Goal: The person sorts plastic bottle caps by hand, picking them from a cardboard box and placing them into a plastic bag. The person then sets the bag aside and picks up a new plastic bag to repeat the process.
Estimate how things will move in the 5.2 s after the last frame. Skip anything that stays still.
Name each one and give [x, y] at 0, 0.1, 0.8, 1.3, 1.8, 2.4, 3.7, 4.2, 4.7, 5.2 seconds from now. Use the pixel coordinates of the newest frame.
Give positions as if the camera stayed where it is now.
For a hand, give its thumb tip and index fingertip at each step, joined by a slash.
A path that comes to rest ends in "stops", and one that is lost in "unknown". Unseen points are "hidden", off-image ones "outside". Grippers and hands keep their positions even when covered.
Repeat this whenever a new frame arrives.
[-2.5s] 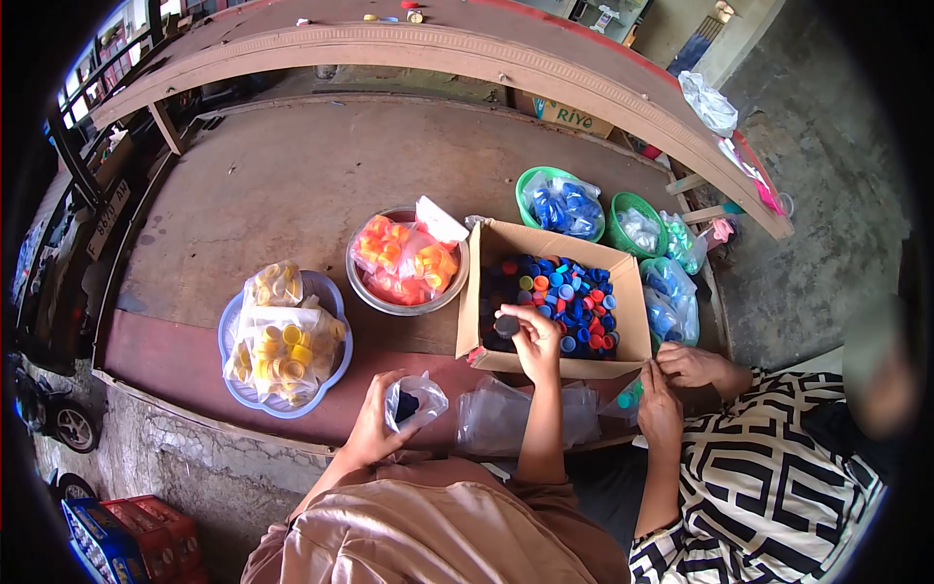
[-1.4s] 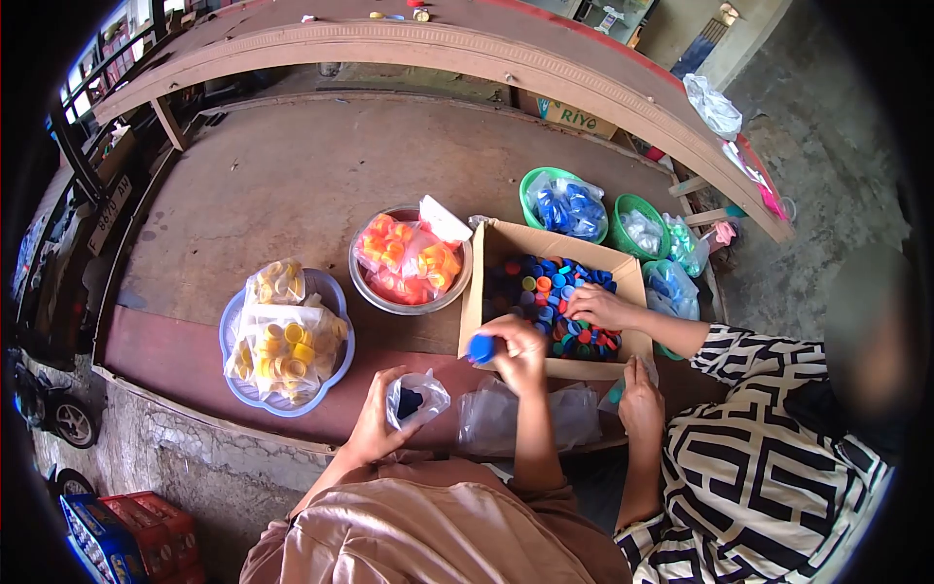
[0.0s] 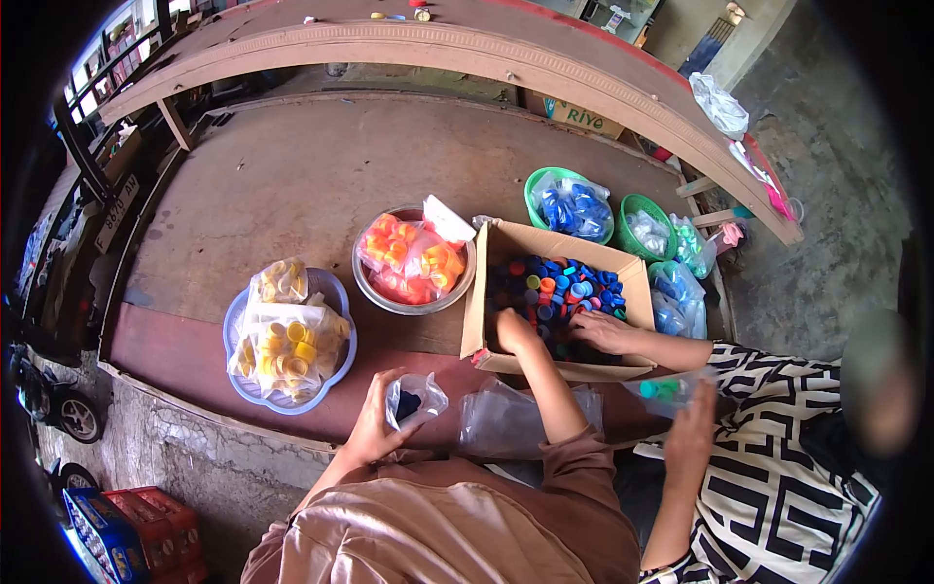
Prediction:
clear plastic bag of blue caps: [413, 400] [413, 400] [414, 401] [402, 403] [418, 385] [430, 365] stops
left hand: [423, 422]/[403, 373] [422, 421]/[401, 372] [424, 422]/[404, 373] [422, 422]/[404, 373] [425, 406]/[410, 357] [438, 387]/[426, 340] stops
right hand: [501, 328]/[498, 327] [501, 333]/[501, 320] [530, 337]/[527, 320] [409, 414]/[405, 395] [503, 336]/[501, 336] [528, 328]/[530, 302] [486, 338]/[482, 336] [517, 308]/[510, 301] [555, 359]/[557, 352] [549, 324]/[544, 309]

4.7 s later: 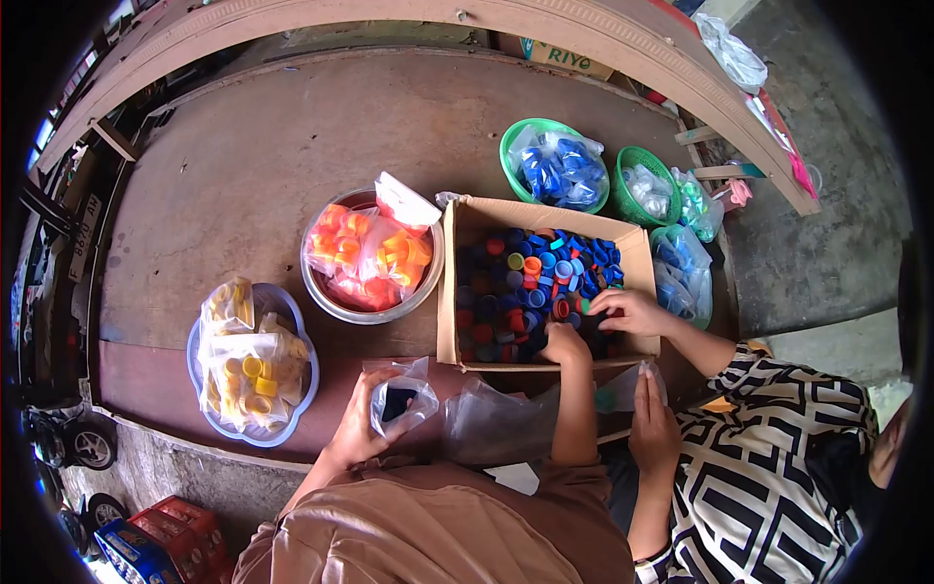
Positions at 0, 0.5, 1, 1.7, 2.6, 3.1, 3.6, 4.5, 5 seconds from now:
blue bottle cap: hidden [533, 322] [386, 413] hidden hidden hidden hidden hidden hidden
right hand: [544, 349]/[547, 340] [534, 328]/[528, 307] [389, 424]/[384, 405] [498, 325]/[491, 315] [547, 331]/[548, 323] [534, 343]/[533, 338] [406, 428]/[408, 408] [530, 340]/[540, 333] [502, 338]/[507, 325]

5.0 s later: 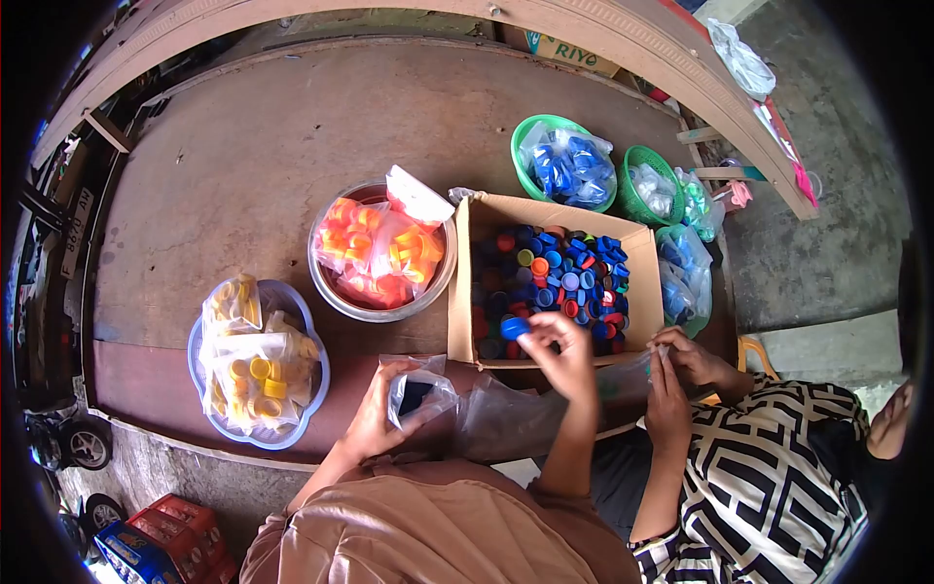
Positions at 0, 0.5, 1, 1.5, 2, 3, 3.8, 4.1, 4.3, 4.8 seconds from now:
clear plastic bag of blue caps: [419, 394] [418, 400] [418, 399] [420, 405] [418, 404] [429, 407] [427, 407] [428, 407] [425, 409] [418, 417]
blue bottle cap: hidden hidden hidden hidden hidden hidden hidden hidden [533, 306] [510, 411]
left hand: [429, 414]/[408, 366] [426, 420]/[406, 370] [426, 422]/[407, 373] [425, 425]/[411, 379] [426, 423]/[410, 377] [432, 428]/[421, 380] [435, 427]/[421, 382] [431, 428]/[420, 381] [430, 428]/[416, 381] [431, 436]/[401, 385]
right hand: [521, 337]/[526, 324] [516, 321]/[520, 305] [560, 323]/[558, 316] [503, 319]/[504, 295] [533, 290]/[546, 264] [516, 316]/[518, 303] [517, 315]/[520, 299] [522, 324]/[529, 304] [524, 325]/[535, 298] [493, 427]/[511, 387]

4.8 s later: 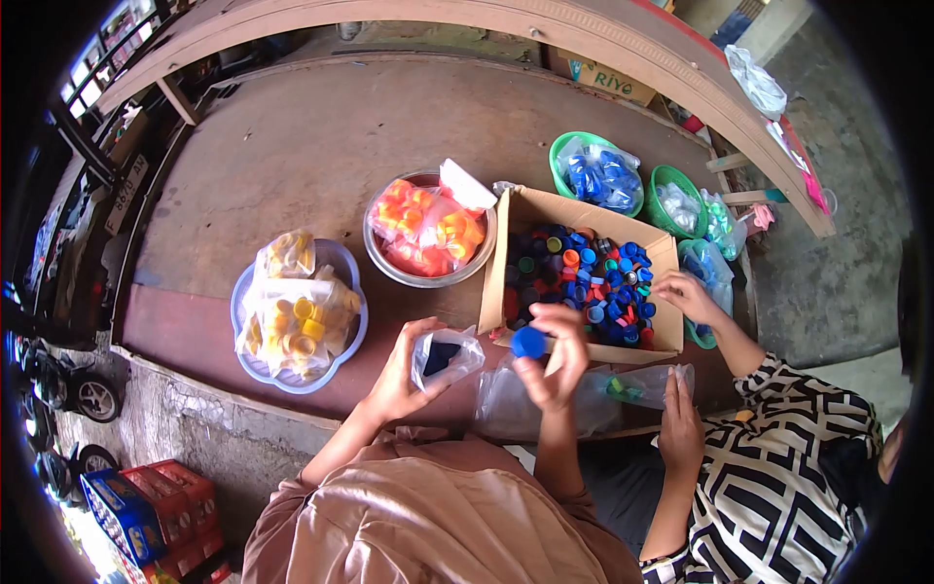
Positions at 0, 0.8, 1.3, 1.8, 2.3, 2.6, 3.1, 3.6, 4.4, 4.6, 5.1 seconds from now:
clear plastic bag of blue caps: [444, 356] [421, 368] [432, 350] [441, 359] [428, 414] [433, 415] [430, 389] [429, 414] [412, 431] [398, 421] [345, 426]
left hand: [453, 380]/[434, 322] [338, 335]/[362, 289] [430, 383]/[419, 324] [428, 371]/[434, 355] [406, 418]/[400, 386] [395, 437]/[391, 416] [404, 425]/[401, 396] [388, 443]/[391, 415] [343, 455]/[352, 423] [330, 459]/[342, 422] [290, 454]/[307, 420]
right hand: [511, 357]/[531, 322] [447, 368]/[440, 363] [454, 352]/[450, 333] [520, 289]/[517, 284] [455, 395]/[455, 383] [508, 358]/[510, 339] [475, 377]/[473, 342] [537, 375]/[536, 339] [477, 415]/[478, 413] [497, 396]/[501, 378] [429, 402]/[451, 403]

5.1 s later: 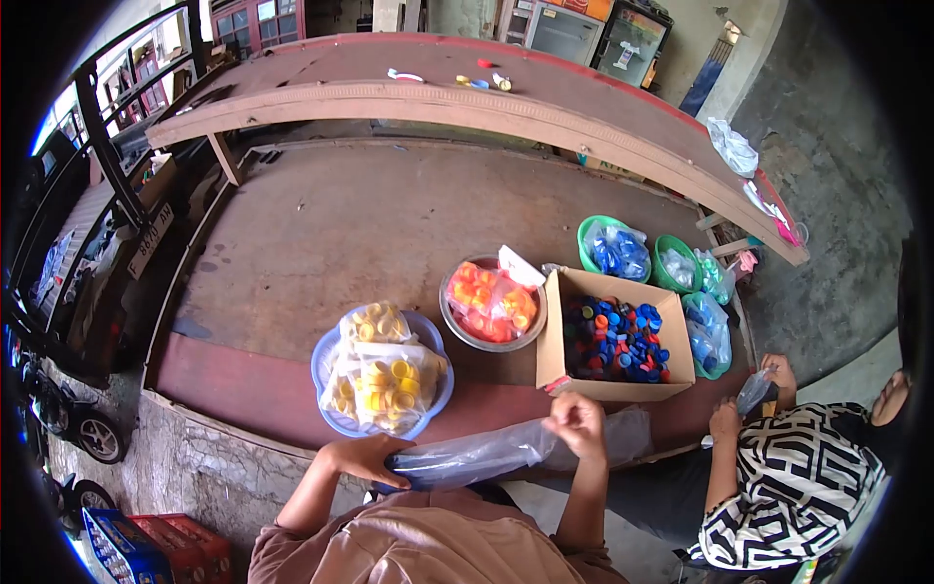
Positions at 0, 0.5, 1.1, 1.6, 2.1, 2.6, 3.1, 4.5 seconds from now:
clear plastic bag of blue caps: [470, 456] [458, 449] [505, 437] [519, 446] [511, 392] [549, 373] [540, 360] [519, 403]
left hand: [410, 490]/[419, 461] [407, 482]/[420, 452] [462, 478]/[469, 444] [471, 483]/[467, 455] [498, 457]/[497, 436] outside outside/[535, 581] [492, 407]/[493, 400]
right hand: [543, 424]/[562, 420] [521, 454]/[516, 430] [557, 415]/[567, 392] [584, 404]/[592, 369] [568, 422]/[558, 392] [549, 408]/[539, 409] [541, 396]/[533, 397] [536, 413]/[534, 404]

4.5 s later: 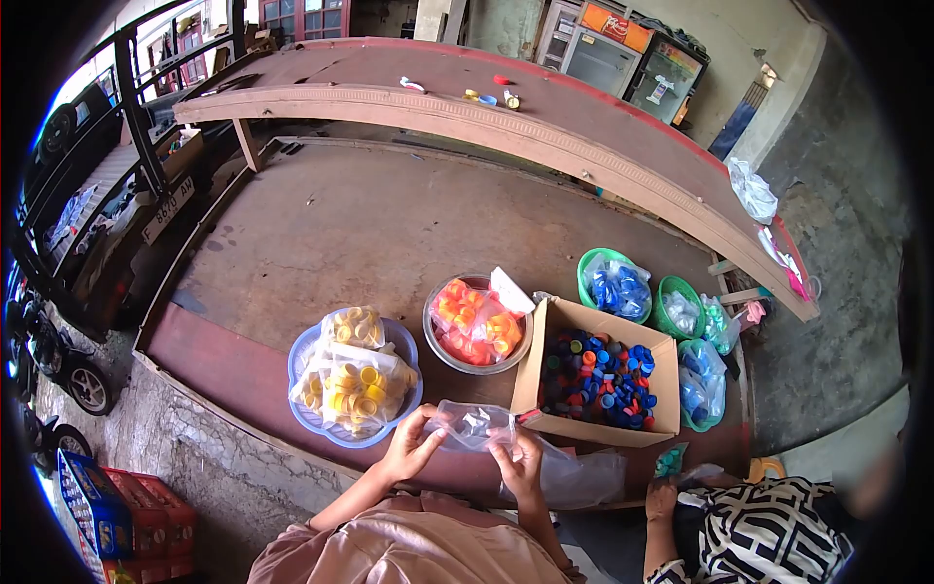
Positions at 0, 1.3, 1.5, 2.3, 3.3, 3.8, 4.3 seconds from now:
clear plastic bag of blue caps: [474, 429] [492, 462] [496, 466] [452, 474] [457, 467] [464, 459] [452, 473]
left hand: [444, 429]/[447, 422] [463, 459]/[478, 451] [460, 467]/[484, 458] [453, 466]/[468, 459] [454, 453]/[472, 446] [461, 447]/[477, 439] [474, 465]/[487, 466]
right hand: [490, 442]/[491, 434] [480, 454]/[491, 431] [481, 458]/[488, 429] [477, 460]/[480, 438] [482, 451]/[481, 439] [480, 449]/[484, 441] [477, 456]/[483, 443]

